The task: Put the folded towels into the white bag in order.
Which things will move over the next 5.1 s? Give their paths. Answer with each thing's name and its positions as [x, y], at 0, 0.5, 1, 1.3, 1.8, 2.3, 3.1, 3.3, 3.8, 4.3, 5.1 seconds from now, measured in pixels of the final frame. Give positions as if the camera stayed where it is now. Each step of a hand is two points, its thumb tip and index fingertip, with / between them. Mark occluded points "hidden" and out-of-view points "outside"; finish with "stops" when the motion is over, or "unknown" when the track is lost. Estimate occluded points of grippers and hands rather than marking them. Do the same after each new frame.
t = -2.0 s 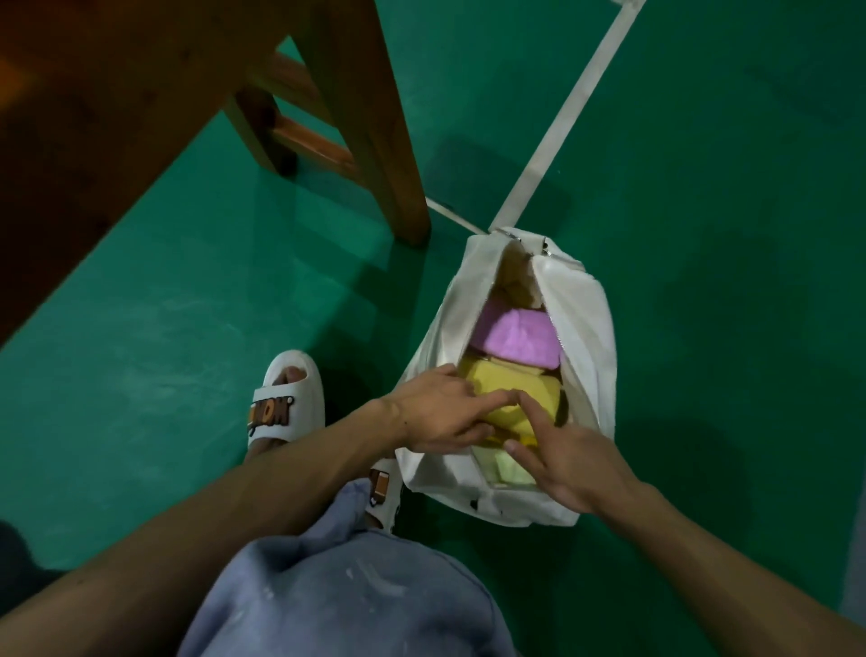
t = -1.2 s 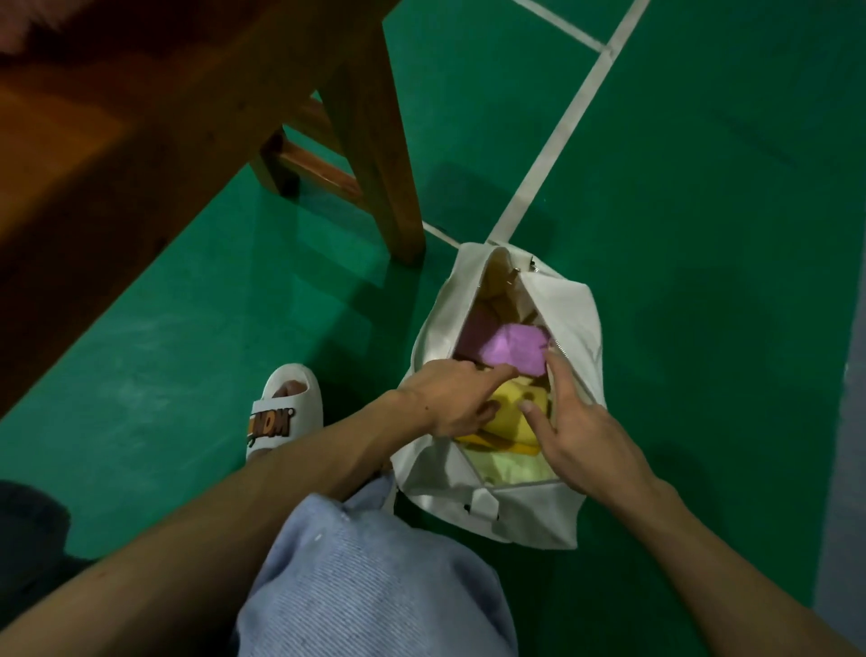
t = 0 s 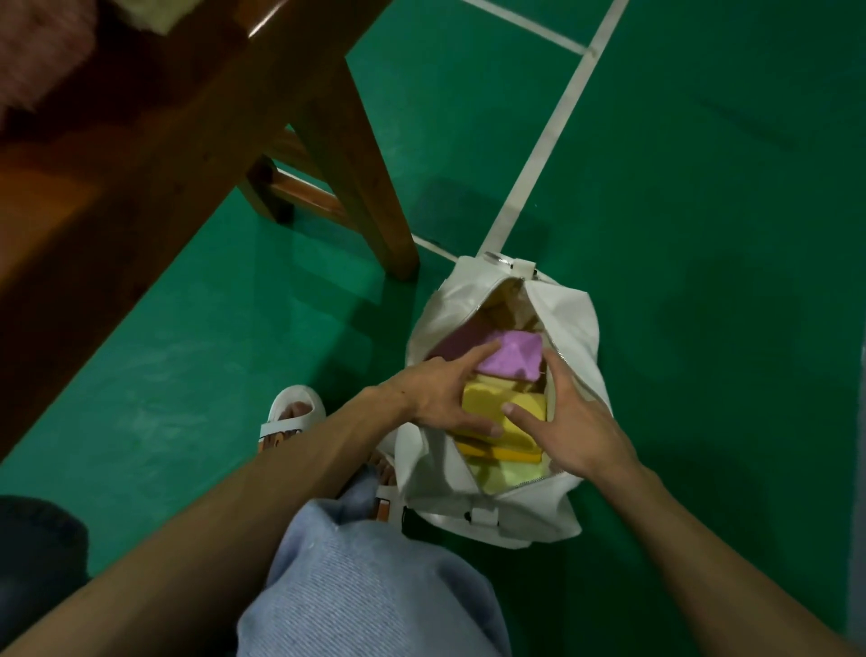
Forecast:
towel stack with pale lilac top: [41, 52] [41, 52] [41, 52] [41, 52] outside outside [242, 128] [496, 223] [563, 352] [510, 370] [511, 416]
left hand: [500, 427]/[498, 338] [498, 312]/[486, 206] unknown
right hand: [498, 400]/[541, 340] [519, 291]/[588, 225] unknown

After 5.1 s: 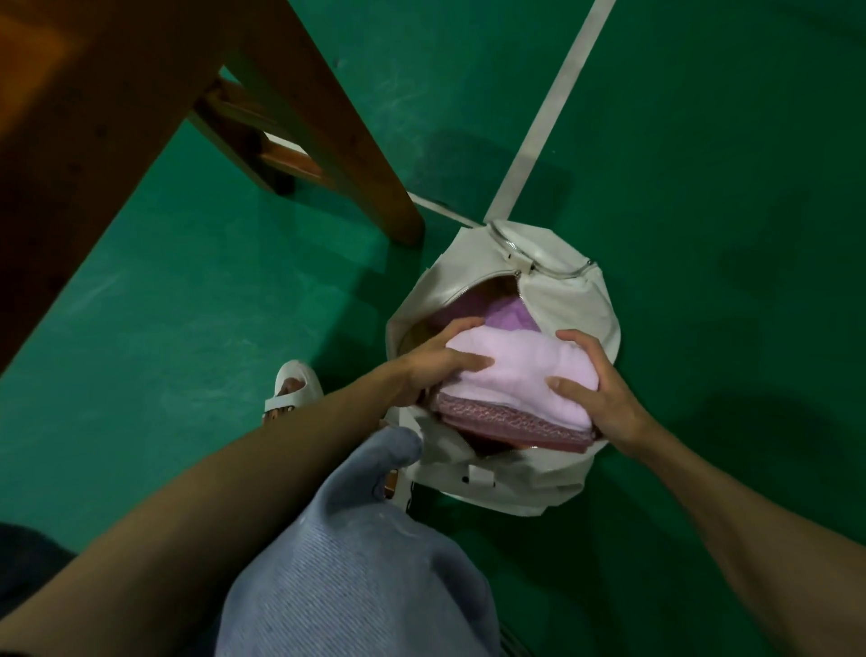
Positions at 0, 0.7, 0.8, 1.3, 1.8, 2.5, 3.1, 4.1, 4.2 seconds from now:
towel stack with pale lilac top: [518, 386] [496, 393] [497, 391] [490, 391] [499, 404] [500, 402] [512, 420] stops
left hand: [494, 363]/[488, 322] [470, 372]/[470, 358] [466, 364]/[473, 364] [471, 376]/[462, 329] [469, 389]/[461, 327] [470, 401]/[465, 381] [471, 425]/[474, 412] [480, 396]/[486, 383] [487, 390]/[487, 380]
right hand: [547, 380]/[551, 335] [528, 376]/[522, 345] [530, 368]/[520, 340] [516, 395]/[524, 345] [534, 403]/[545, 346] [540, 407]/[525, 389] [540, 425]/[529, 418] [506, 405]/[526, 348] [509, 413]/[520, 348]

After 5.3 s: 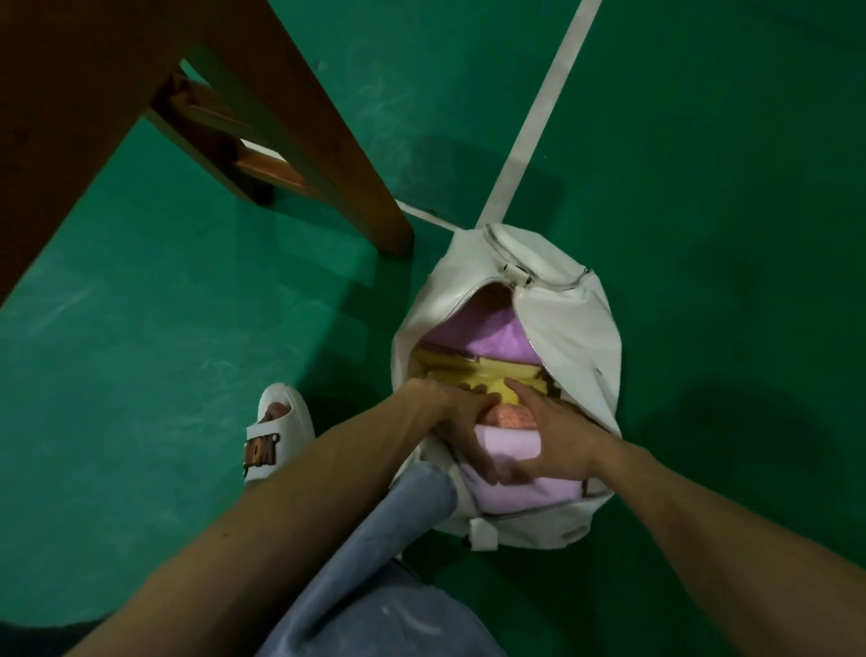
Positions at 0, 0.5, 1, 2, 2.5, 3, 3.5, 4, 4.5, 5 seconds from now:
towel stack with bright pink top: outside outside outside outside outside [347, 57] [546, 306] [514, 365] [478, 370] [486, 370]
left hand: [494, 478]/[502, 394] [508, 378]/[489, 304] unknown
right hand: [497, 480]/[506, 374] [521, 371]/[525, 336] unknown

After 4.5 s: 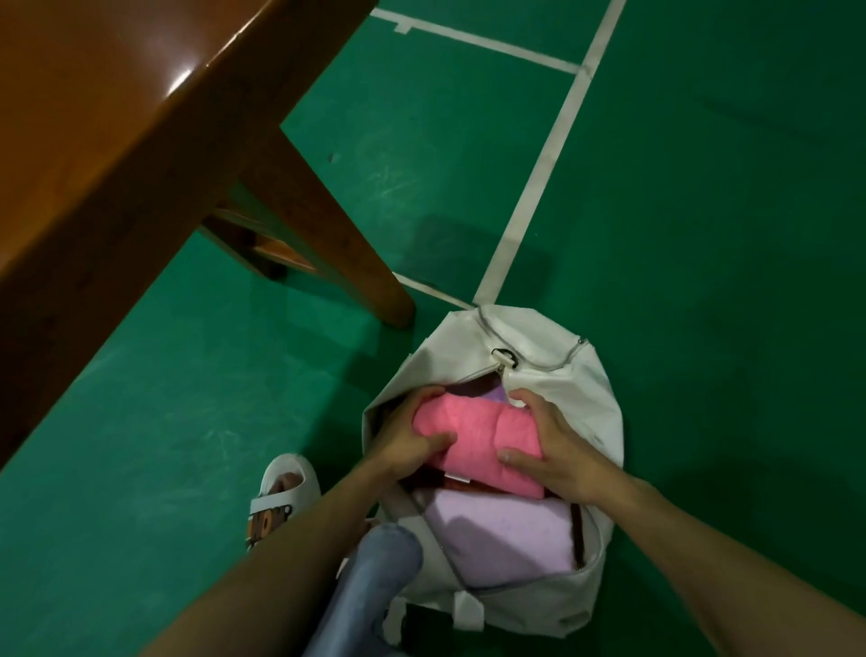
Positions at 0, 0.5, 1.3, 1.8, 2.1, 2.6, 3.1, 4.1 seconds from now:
white zippered bag: [495, 470] [495, 470] [495, 470] [495, 470] [495, 470] [495, 470] [495, 470] [525, 459]
towel stack with bright pink top: [478, 443] [487, 446] [487, 442] [510, 443] [519, 442] [514, 442] [518, 446] [501, 409]
left hand: [462, 434]/[447, 389] [464, 439]/[452, 397] [472, 439]/[449, 378] [477, 433]/[485, 361] [470, 427]/[488, 360] [482, 421]/[479, 359] [501, 405]/[488, 354] [488, 367]/[521, 312]
right hand: [495, 454]/[505, 392] [501, 446]/[535, 375] [501, 431]/[526, 386] [530, 423]/[531, 390] [540, 405]/[547, 366] [523, 436]/[535, 391] [525, 405]/[548, 356] [544, 373]/[569, 320]

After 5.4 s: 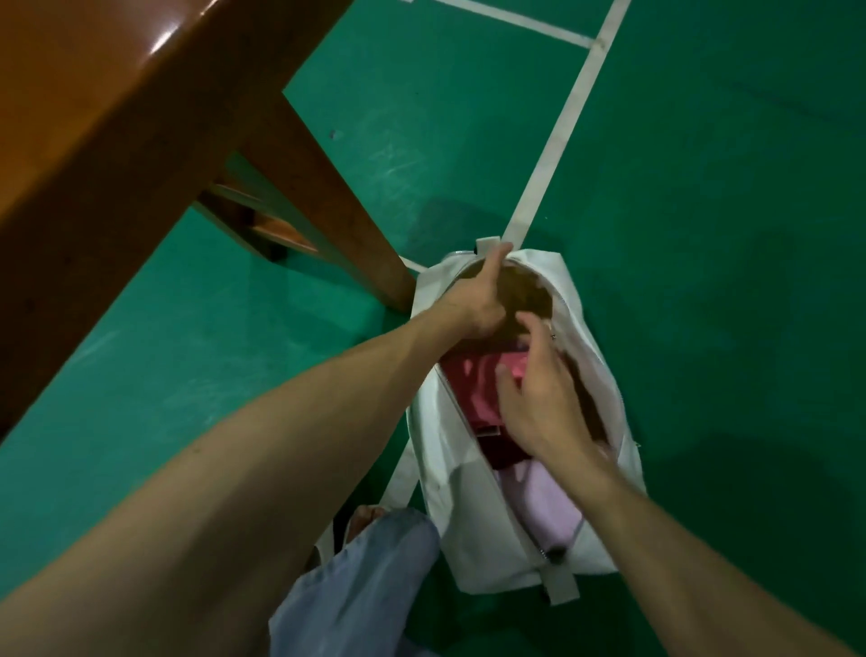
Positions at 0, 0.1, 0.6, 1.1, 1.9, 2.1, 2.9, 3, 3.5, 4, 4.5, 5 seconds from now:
white zippered bag: [521, 423] [526, 424] [520, 421] [520, 423] [550, 444] [535, 448] [571, 462] [564, 461] [550, 451] [521, 430] [512, 424] [512, 423]
left hand: [487, 312]/[502, 247] [496, 320]/[522, 250] [471, 312]/[550, 276] [473, 354]/[550, 285] [496, 376]/[509, 281] [495, 395]/[493, 307] [527, 373]/[499, 288] [516, 387]/[493, 308] [477, 297]/[464, 243] [405, 317]/[405, 276] [387, 330]/[395, 259] [403, 327]/[406, 261]
right hand: [499, 364]/[515, 310] [508, 387]/[534, 334] [496, 458]/[582, 405] [517, 458]/[604, 406] [561, 475]/[648, 366] [556, 455]/[631, 369] [624, 453]/[697, 375] [604, 456]/[670, 375] [459, 364]/[468, 309] [404, 334]/[436, 283] [398, 324]/[427, 280] [407, 325]/[428, 285]

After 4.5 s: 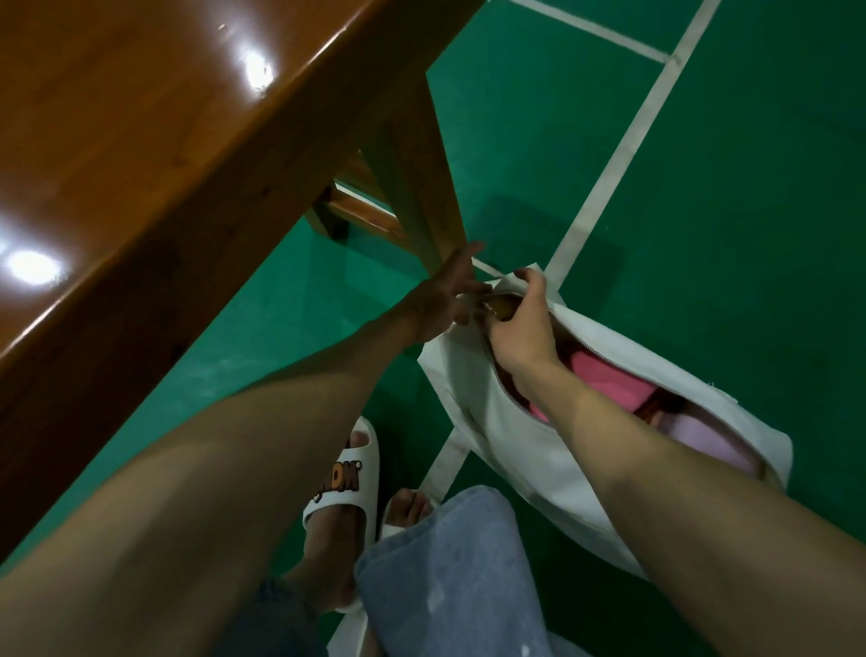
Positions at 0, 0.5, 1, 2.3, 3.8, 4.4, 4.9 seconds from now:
left hand: [464, 315]/[478, 246] [480, 314]/[490, 249] [475, 314]/[493, 241] [514, 336]/[549, 266] [488, 307]/[512, 268] [628, 441]/[669, 381] [612, 445]/[648, 369]
right hand: [477, 310]/[508, 270] [484, 313]/[509, 275] [489, 299]/[507, 270] [515, 322]/[530, 298] [644, 440]/[666, 429] [622, 447]/[652, 422] [625, 442]/[623, 429]

